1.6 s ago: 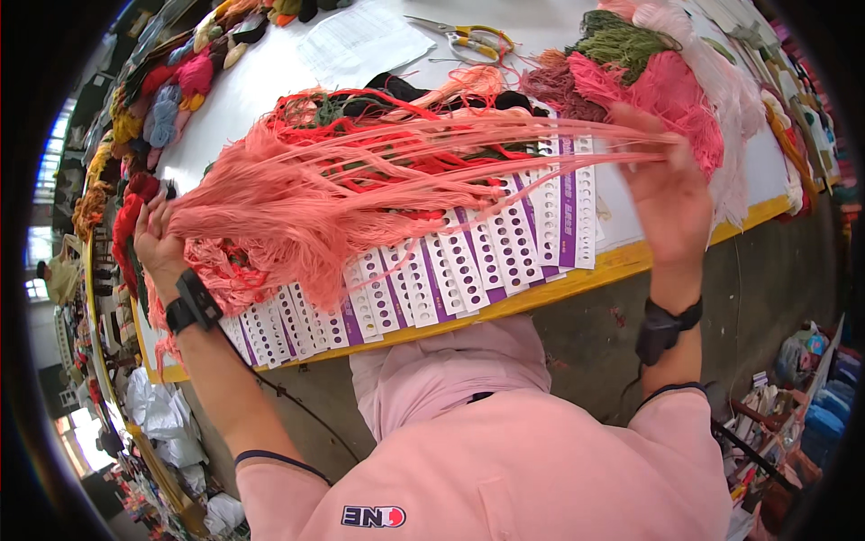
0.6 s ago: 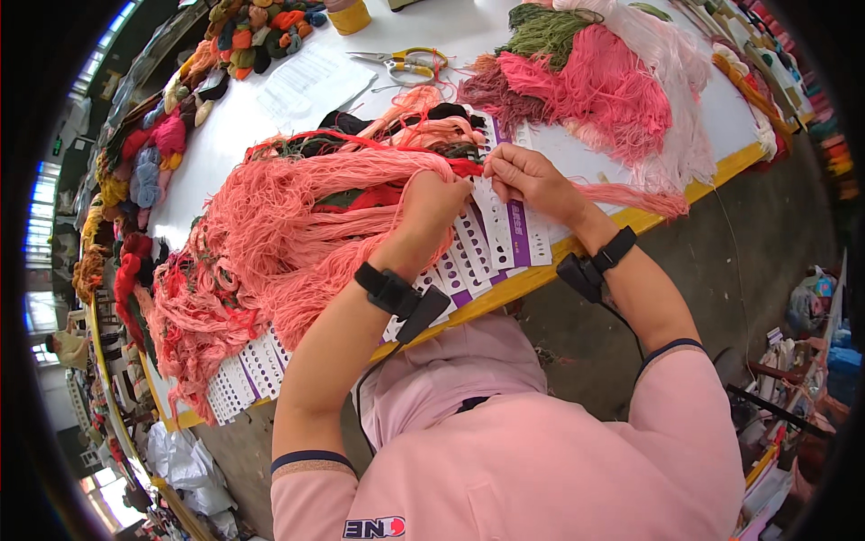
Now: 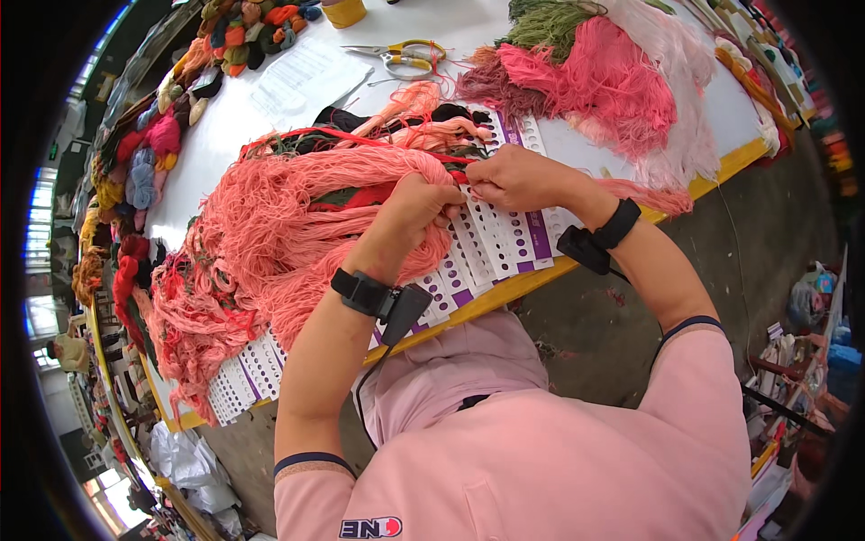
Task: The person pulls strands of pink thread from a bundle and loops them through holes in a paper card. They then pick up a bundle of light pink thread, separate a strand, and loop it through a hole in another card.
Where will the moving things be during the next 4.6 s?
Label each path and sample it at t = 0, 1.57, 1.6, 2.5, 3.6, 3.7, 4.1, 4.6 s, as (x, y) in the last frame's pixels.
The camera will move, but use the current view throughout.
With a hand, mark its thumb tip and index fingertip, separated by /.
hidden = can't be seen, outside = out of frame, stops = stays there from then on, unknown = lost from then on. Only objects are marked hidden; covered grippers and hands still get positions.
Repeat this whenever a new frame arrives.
salmon pink thread bundle: (311, 203) (322, 211) (320, 210) (303, 204) (217, 259) (232, 271) (280, 218) (271, 223)
separated pink thread strand: (635, 195) (637, 211) (636, 211) (454, 198) (356, 188) (374, 193) hidden hidden
white and purple punched card: (497, 233) (498, 238) (497, 238) (495, 238) (479, 238) (491, 232) hidden hidden
left hand: (461, 196)/(461, 196) (473, 216)/(480, 197) (470, 213)/(477, 195) (437, 190)/(441, 191) (112, 234)/(115, 220) (136, 203)/(136, 180) (367, 191)/(401, 177) (368, 231)/(370, 205)
right hand: (476, 190)/(484, 187) (482, 185)/(487, 183) (483, 184)/(488, 184) (477, 200)/(474, 187) (467, 198)/(465, 172) (478, 180)/(480, 164) (397, 213)/(401, 217) (394, 221)/(397, 230)

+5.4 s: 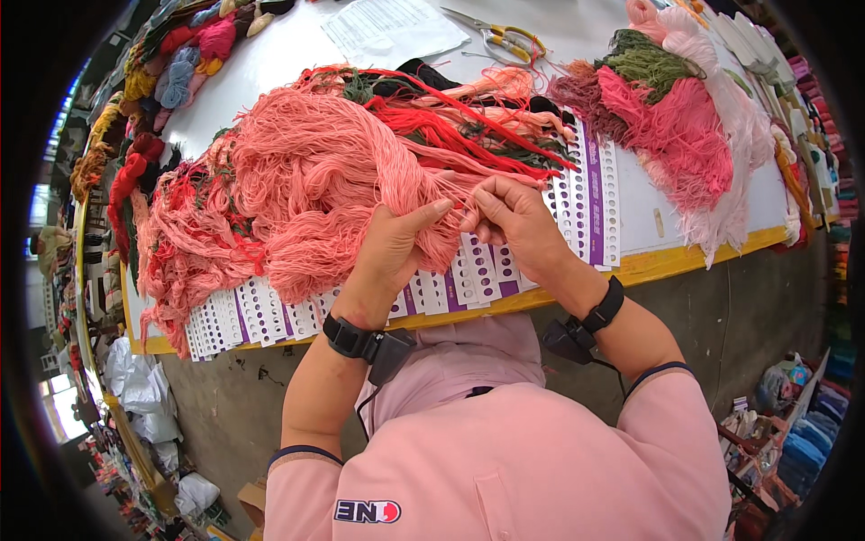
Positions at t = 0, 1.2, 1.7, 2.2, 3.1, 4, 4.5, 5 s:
salmon pink thread bundle: (338, 151) (338, 152) (340, 150) (339, 151) (338, 152) (330, 150) (250, 197) (389, 140)
separated pink thread strand: hidden hidden hidden hidden (465, 188) (457, 184) (633, 209) (686, 240)
left hand: (444, 203)/(448, 179) (445, 210)/(446, 172) (446, 211)/(449, 189) (439, 204)/(444, 184) (418, 178)/(443, 176) (362, 160)/(395, 156) (90, 217)/(97, 216) (551, 165)/(555, 173)
right hand: (479, 192)/(473, 206) (467, 217)/(465, 213) (453, 202)/(454, 204) (457, 216)/(456, 213) (476, 196)/(475, 194) (490, 204)/(495, 208) (772, 230)/(771, 244) (574, 174)/(575, 183)

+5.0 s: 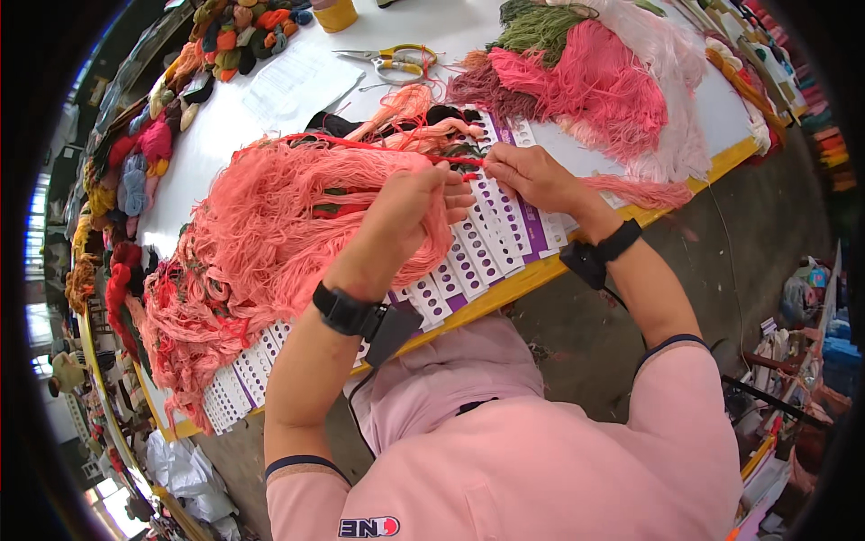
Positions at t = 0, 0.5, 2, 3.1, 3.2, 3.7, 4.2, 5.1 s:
salmon pink thread bundle: (304, 203) (314, 193) (324, 196) (319, 197) (318, 198) (301, 196) (267, 220) (276, 212)
separated pink thread strand: (632, 192) (645, 194) (634, 198) (469, 184) (471, 184) (413, 176) (422, 185) hidden
left hand: (459, 170)/(470, 175) (479, 190)/(479, 191) (491, 216)/(499, 196) (458, 177)/(471, 176) (460, 177)/(471, 178) (342, 159)/(349, 155) (321, 169)/(358, 156) (359, 226)/(368, 206)
right hand: (491, 168)/(497, 176) (491, 169)/(499, 176) (491, 159)/(498, 158) (485, 192)/(486, 178) (485, 185)/(487, 174) (492, 194)/(495, 176) (474, 179)/(475, 171) (402, 230)/(405, 240)

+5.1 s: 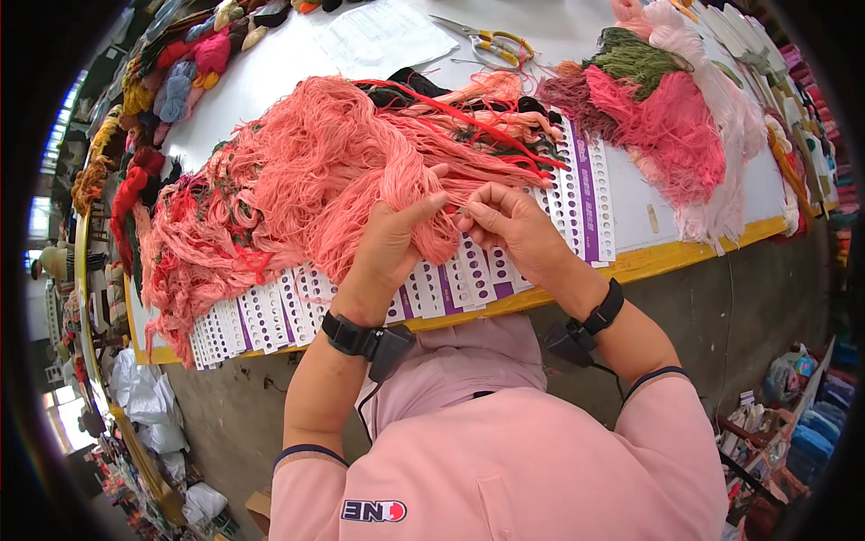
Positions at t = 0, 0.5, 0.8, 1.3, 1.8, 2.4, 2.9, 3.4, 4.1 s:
left hand: (432, 189)/(441, 172) (445, 196)/(445, 176) (440, 190)/(444, 174) (436, 183)/(446, 174) (426, 174)/(443, 170) (411, 166)/(435, 164) (415, 168)/(435, 162) (413, 166)/(437, 163) (409, 169)/(440, 199)
right hand: (473, 205)/(472, 216) (454, 221)/(455, 225) (462, 214)/(461, 220) (470, 202)/(469, 212) (453, 228)/(459, 231) (467, 208)/(463, 220) (464, 207)/(462, 212) (462, 201)/(457, 207) (481, 188)/(483, 196)

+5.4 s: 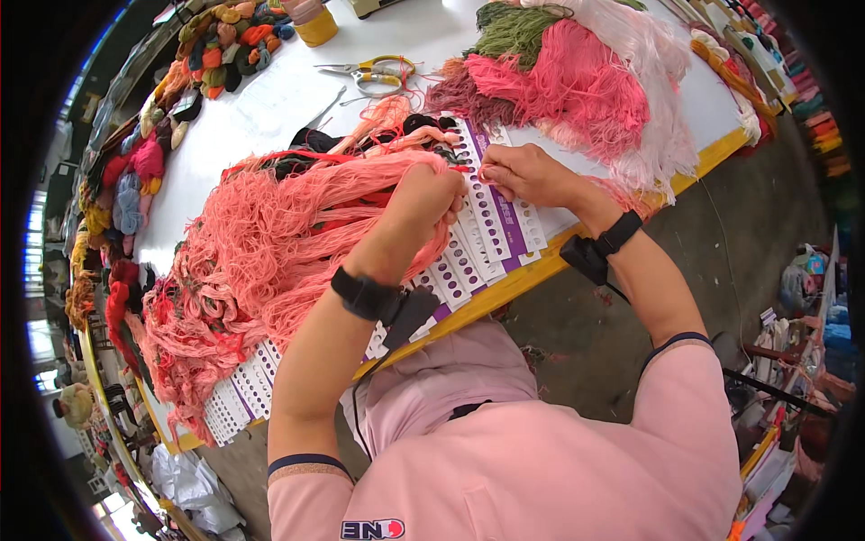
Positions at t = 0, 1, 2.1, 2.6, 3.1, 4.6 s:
salmon pink thread bundle: (311, 210) (311, 212) (332, 211) (262, 256) (299, 209) (112, 478)
separated pink thread strand: (624, 197) (471, 170) (477, 184) (385, 189) (454, 179) hidden
left hand: (462, 186)/(464, 189) (461, 180)/(462, 188) (477, 212)/(488, 191) (221, 195)/(225, 184) (443, 178)/(450, 177) unknown
right hand: (487, 171)/(494, 177) (484, 177)/(493, 171) (484, 170)/(491, 166) (486, 176)/(493, 169) (478, 183)/(478, 172) (205, 351)/(157, 330)

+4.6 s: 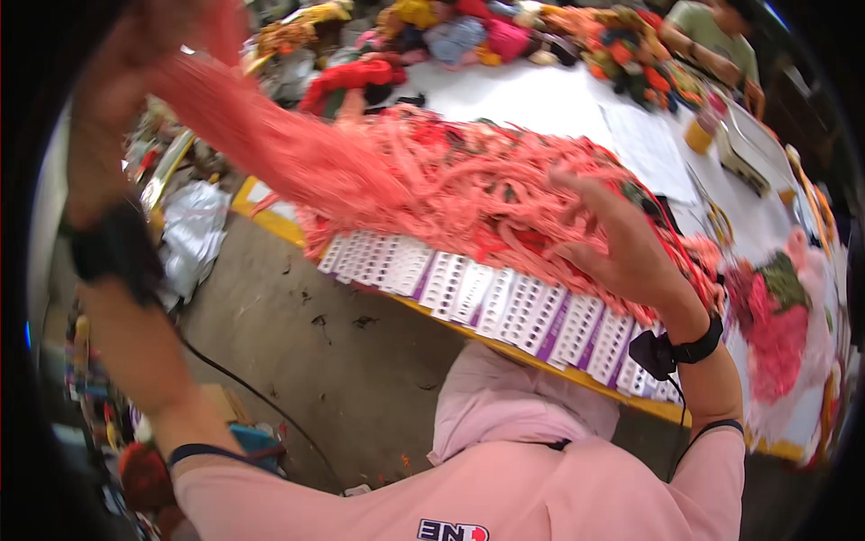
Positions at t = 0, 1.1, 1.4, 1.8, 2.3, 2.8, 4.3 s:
salmon pink thread bundle: (277, 142) (316, 413) (268, 325) (345, 288) (396, 253) (403, 229) (245, 197)
right hand: (568, 250)/(552, 179) (327, 408)/(292, 385) (308, 328)/(300, 309) (350, 210)/(348, 232) (404, 113)/(404, 117) (403, 106)/(397, 107) (237, 201)/(248, 199)

